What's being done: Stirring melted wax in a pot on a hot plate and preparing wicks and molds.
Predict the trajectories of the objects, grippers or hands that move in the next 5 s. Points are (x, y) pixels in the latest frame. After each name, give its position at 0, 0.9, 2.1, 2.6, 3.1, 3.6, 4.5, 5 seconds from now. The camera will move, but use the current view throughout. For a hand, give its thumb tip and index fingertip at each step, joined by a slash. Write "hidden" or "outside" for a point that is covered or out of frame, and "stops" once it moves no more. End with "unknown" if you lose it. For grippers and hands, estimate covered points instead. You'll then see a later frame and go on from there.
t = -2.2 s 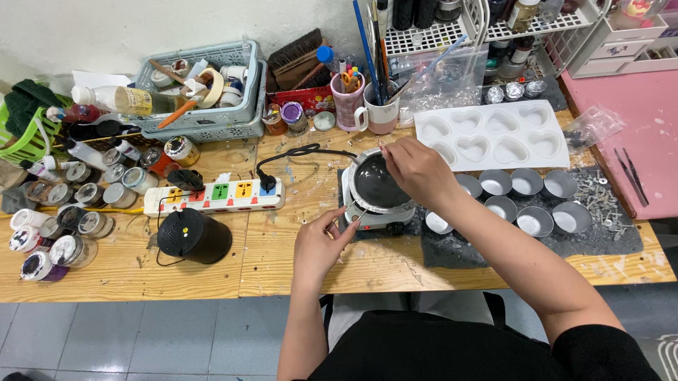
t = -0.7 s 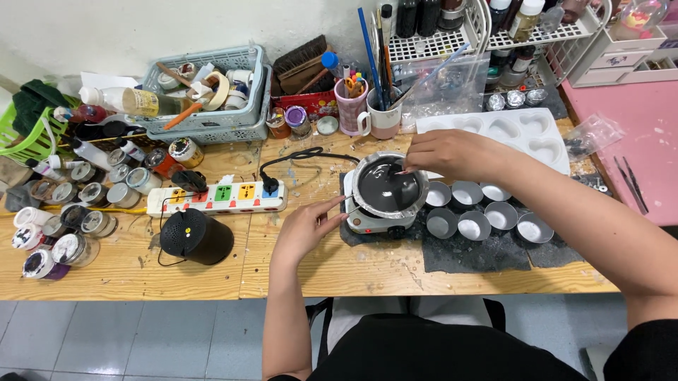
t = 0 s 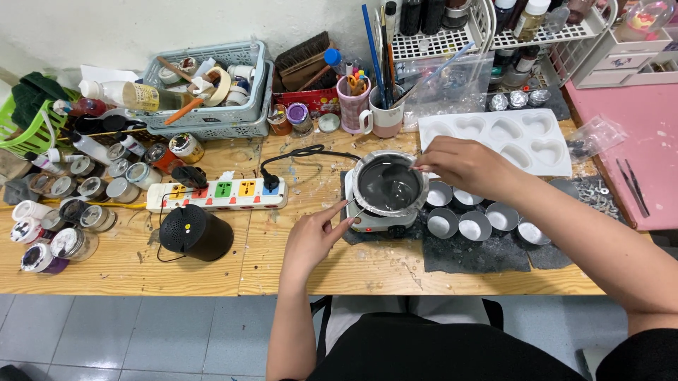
wax-coated metal stirring spoon: (410, 168) (403, 197) (374, 161) (384, 195) (393, 172) (399, 161) (383, 162) (403, 164)
left hand: (352, 223)/(346, 203) (369, 231)/(356, 218) (332, 188)/(336, 171) (333, 183)/(340, 167) (342, 210)/(338, 189) (363, 234)/(363, 232) (359, 221)/(367, 237) (365, 222)/(374, 237)
right hand: (423, 173)/(418, 165) (414, 196)/(421, 194) (380, 159)/(386, 157) (391, 191)/(386, 187) (399, 166)/(393, 162) (406, 158)/(399, 157) (404, 157)/(385, 163) (425, 158)/(410, 154)

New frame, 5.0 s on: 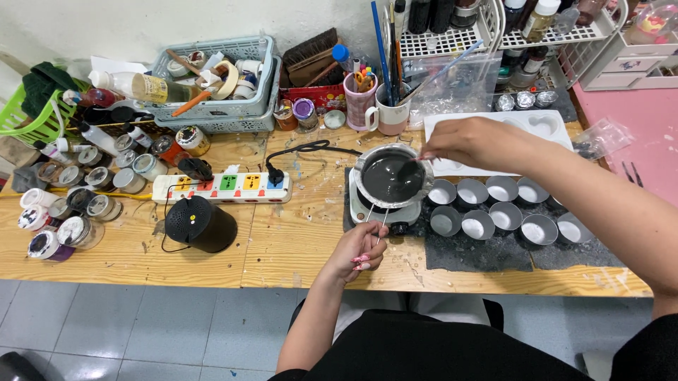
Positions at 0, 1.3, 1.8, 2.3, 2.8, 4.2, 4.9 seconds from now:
wax-coated metal stirring spoon: (414, 164) (403, 159) (395, 173) (397, 155) (380, 178) (419, 150) (434, 171)
left hand: (373, 221)/(382, 235) (406, 234)/(415, 239) (404, 235)/(409, 240) (403, 233)/(407, 242) (399, 235)/(404, 245) (424, 229)/(430, 244) (443, 210)/(454, 227)
right hand: (437, 158)/(421, 154) (402, 146)/(409, 152) (405, 167)/(403, 166) (401, 142)/(399, 136) (395, 175)/(391, 170) (443, 154)/(433, 144) (461, 172)/(452, 164)

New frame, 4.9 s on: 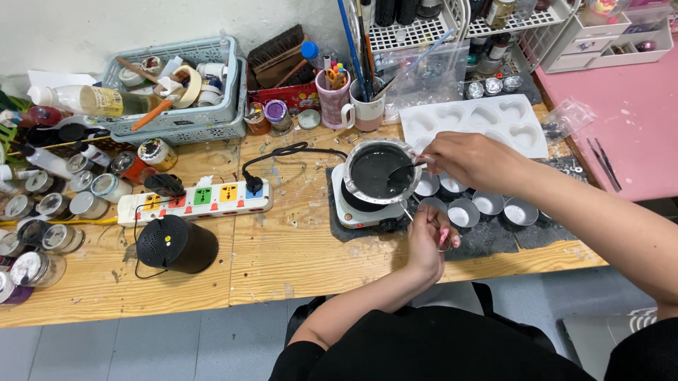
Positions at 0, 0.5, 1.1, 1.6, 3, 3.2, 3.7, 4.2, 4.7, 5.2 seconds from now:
wax-coated metal stirring spoon: (410, 167) (409, 163) (406, 180) (414, 168) (376, 149) (365, 162) (384, 157) (409, 178) (383, 176) (398, 162)
left hand: (422, 203)/(434, 219) (431, 198)/(451, 211) (430, 196)/(452, 192) (426, 194)/(451, 203) (397, 218)/(400, 237) (398, 219)/(400, 238) (387, 224)/(383, 240) (382, 225)/(381, 237) (336, 222)/(340, 217) (330, 217)/(328, 197)
right hand: (436, 165)/(427, 158) (430, 170)/(423, 158) (424, 190)/(429, 178) (437, 185)/(440, 175) (378, 140)/(372, 129) (375, 158)/(371, 146) (410, 158)/(397, 154) (420, 170)/(419, 163) (401, 181)/(395, 174) (402, 163)/(405, 157)

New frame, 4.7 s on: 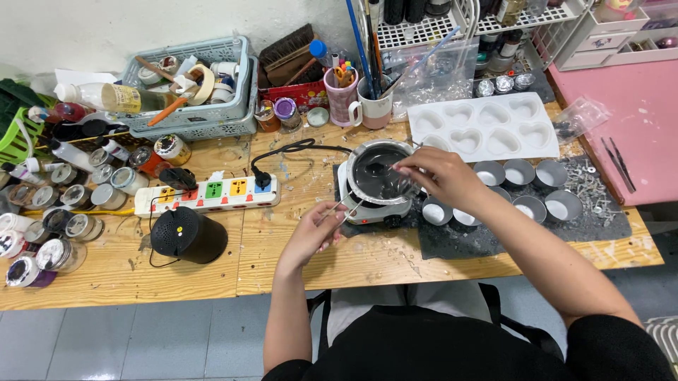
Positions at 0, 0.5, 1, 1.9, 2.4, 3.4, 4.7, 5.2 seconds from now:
wax-coated metal stirring spoon: (387, 169) (401, 155) (363, 170) (396, 179) (406, 166) (395, 183) (406, 180) (406, 178)
left hand: (342, 215)/(346, 210) (336, 209)/(333, 190) (333, 207)/(336, 186) (336, 211)/(337, 192) (347, 229)/(347, 215) (368, 229)/(382, 234) (383, 227)/(389, 238) (384, 229)/(389, 240)
right hand: (404, 174)/(399, 167) (405, 156)/(408, 150) (370, 167)/(372, 162) (400, 167)/(404, 168) (416, 151)/(414, 158) (418, 172)/(410, 175) (417, 188)/(414, 179) (421, 182)/(417, 175)

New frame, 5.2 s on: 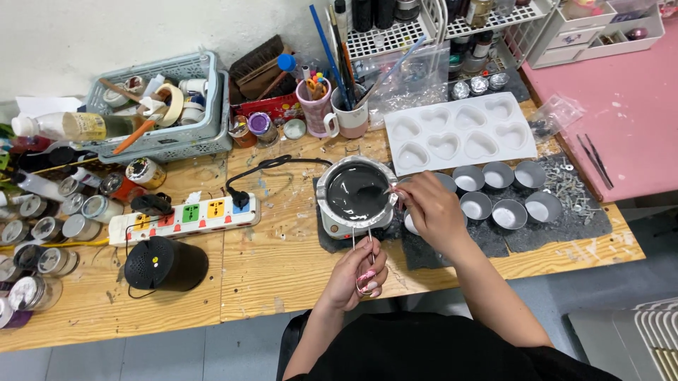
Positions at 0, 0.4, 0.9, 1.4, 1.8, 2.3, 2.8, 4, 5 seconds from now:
wax-coated metal stirring spoon: (386, 190) (377, 196) (389, 185) (387, 174) (378, 187) (357, 187) (335, 187) (343, 177) (364, 185)
left hand: (368, 242)/(374, 253) (369, 242)/(376, 253) (370, 241)/(376, 254) (372, 242)/(380, 253) (396, 238)/(405, 249) (396, 235)/(406, 248) (375, 244)/(380, 256) (369, 262)/(364, 252) (330, 251)/(327, 239)
right hand: (401, 193)/(397, 186) (394, 188)/(389, 188) (407, 167)/(396, 176) (417, 167)/(414, 166) (383, 176)/(396, 181) (354, 165)/(365, 168) (347, 188)/(347, 182) (342, 164)/(349, 160) (395, 187)/(375, 182)

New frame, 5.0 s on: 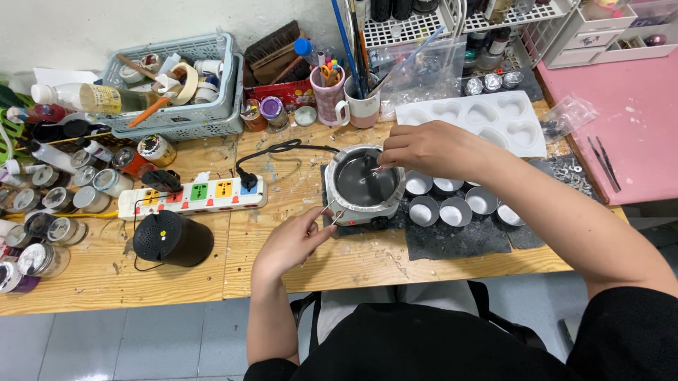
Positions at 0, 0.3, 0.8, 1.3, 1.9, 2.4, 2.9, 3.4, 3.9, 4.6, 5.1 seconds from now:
wax-coated metal stirring spoon: (373, 165) (385, 177) (383, 180) (375, 183) (354, 161) (370, 197) (380, 164) (387, 157) (387, 161) (393, 157) (392, 164)
left hand: (336, 229)/(332, 219) (334, 229)/(332, 212) (337, 231)/(334, 215) (342, 231)/(329, 218) (317, 212)/(317, 190) (313, 204)/(317, 180) (318, 208)/(318, 185) (333, 230)/(327, 220) (354, 240)/(348, 234) (376, 232)/(384, 240) (390, 229)/(393, 238)
right hand: (403, 168)/(384, 162) (397, 176)/(392, 170) (394, 188)/(396, 179) (385, 183)/(389, 177) (362, 170)/(366, 164) (384, 197)/(377, 192) (394, 166)/(390, 162) (399, 160)/(400, 157) (402, 158)/(401, 155) (413, 163)/(412, 156) (415, 158)/(407, 159)

